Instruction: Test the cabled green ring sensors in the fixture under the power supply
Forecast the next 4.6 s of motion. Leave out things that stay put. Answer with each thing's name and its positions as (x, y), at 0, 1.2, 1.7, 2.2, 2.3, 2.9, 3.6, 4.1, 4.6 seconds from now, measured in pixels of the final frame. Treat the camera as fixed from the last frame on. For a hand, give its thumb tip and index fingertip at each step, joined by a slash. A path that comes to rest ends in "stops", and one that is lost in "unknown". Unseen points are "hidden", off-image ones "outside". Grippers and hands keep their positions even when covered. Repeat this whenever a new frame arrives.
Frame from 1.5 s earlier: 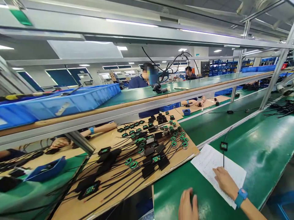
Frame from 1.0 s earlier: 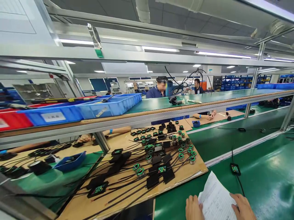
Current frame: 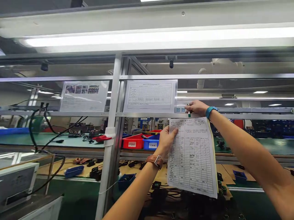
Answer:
stack of paper forms: (192, 156) hidden (192, 133) (192, 133) (192, 133) hidden hidden hidden hidden

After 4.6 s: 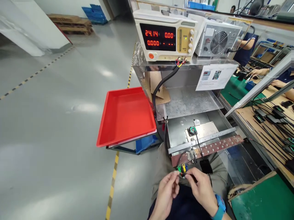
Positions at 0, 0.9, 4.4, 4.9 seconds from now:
left hand: (178, 172)/(178, 177) (179, 175)/(181, 168) unknown
right hand: (186, 176)/(185, 180) (185, 170)/(184, 174) outside unknown

